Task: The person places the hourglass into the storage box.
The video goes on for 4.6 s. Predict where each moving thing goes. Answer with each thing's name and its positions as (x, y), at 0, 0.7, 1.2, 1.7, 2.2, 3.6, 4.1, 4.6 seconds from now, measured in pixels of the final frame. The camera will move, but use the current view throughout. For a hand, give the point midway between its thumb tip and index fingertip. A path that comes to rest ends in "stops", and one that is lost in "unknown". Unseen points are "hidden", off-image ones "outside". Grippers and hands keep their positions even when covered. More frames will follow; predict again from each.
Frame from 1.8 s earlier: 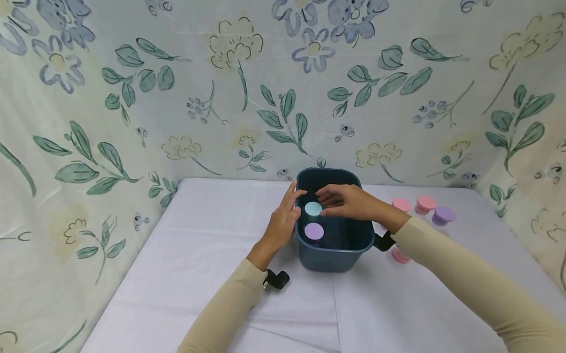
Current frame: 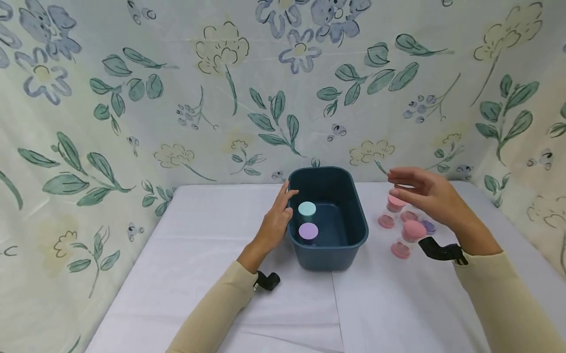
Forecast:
right hand: (397, 184) (427, 185) (438, 188) (449, 188) (451, 192) (446, 202) (443, 205) (443, 207)

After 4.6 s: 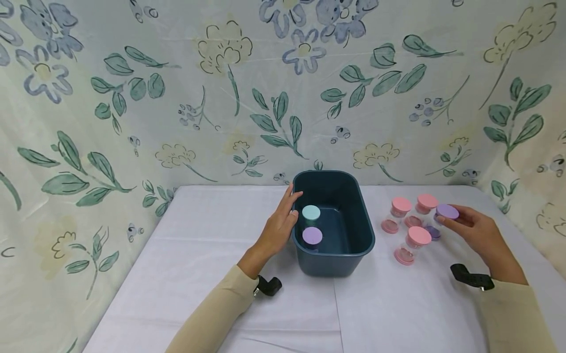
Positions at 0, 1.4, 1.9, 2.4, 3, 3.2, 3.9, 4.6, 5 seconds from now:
purple hourglass: (440, 223) (441, 222) (446, 218) (452, 214) (450, 207) (450, 206) (446, 203) (432, 197) (419, 187)

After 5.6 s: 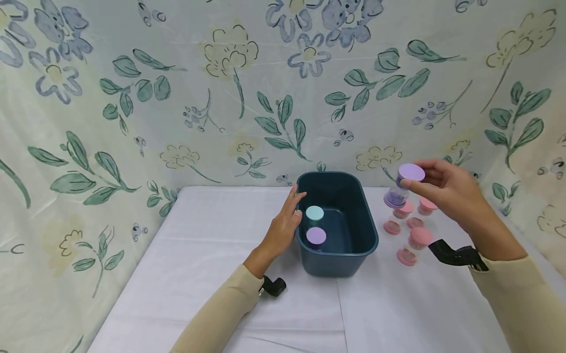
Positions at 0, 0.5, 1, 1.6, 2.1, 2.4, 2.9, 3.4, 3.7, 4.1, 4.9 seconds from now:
purple hourglass: (403, 186) (385, 187) (370, 189) (357, 184) (343, 178) (333, 180) (321, 183) (315, 185) (313, 188) (314, 188) (312, 194)
right hand: (413, 175) (397, 176) (377, 176) (363, 171) (350, 164) (340, 166) (328, 169) (322, 173) (320, 176) (320, 177) (319, 185)

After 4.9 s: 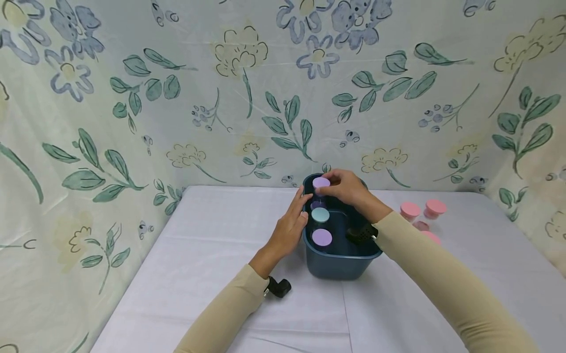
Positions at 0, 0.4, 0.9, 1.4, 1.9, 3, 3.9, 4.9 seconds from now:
right hand: (325, 185) (324, 190) (324, 193) (325, 196) (325, 198) (325, 197) (330, 184) (359, 178)

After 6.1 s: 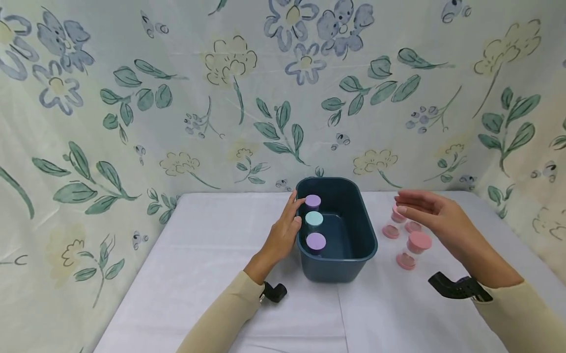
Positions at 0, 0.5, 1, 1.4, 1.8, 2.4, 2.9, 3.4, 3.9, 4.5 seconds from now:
pink hourglass: (413, 251) (413, 251) (413, 251) (413, 251) (413, 251) (412, 240) (414, 239) (412, 242) (413, 239) (416, 226)
right hand: (405, 202) (420, 210) (424, 218) (425, 220) (424, 228) (424, 235) (423, 237) (424, 238) (427, 233) (431, 222)

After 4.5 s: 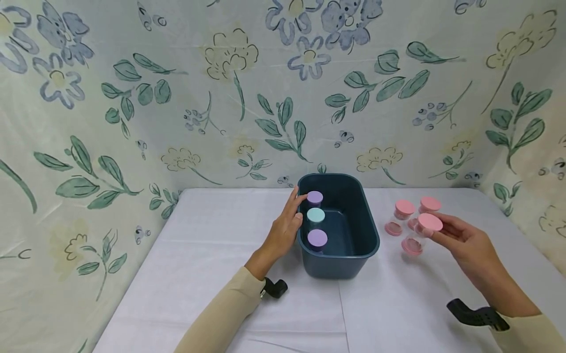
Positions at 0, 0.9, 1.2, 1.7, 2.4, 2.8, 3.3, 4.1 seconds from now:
pink hourglass: (421, 235) (414, 223) (410, 220) (407, 215) (399, 210) (392, 209) (376, 215) (358, 225)
right hand: (435, 222) (425, 208) (421, 205) (419, 202) (412, 196) (404, 195) (386, 201) (368, 214)

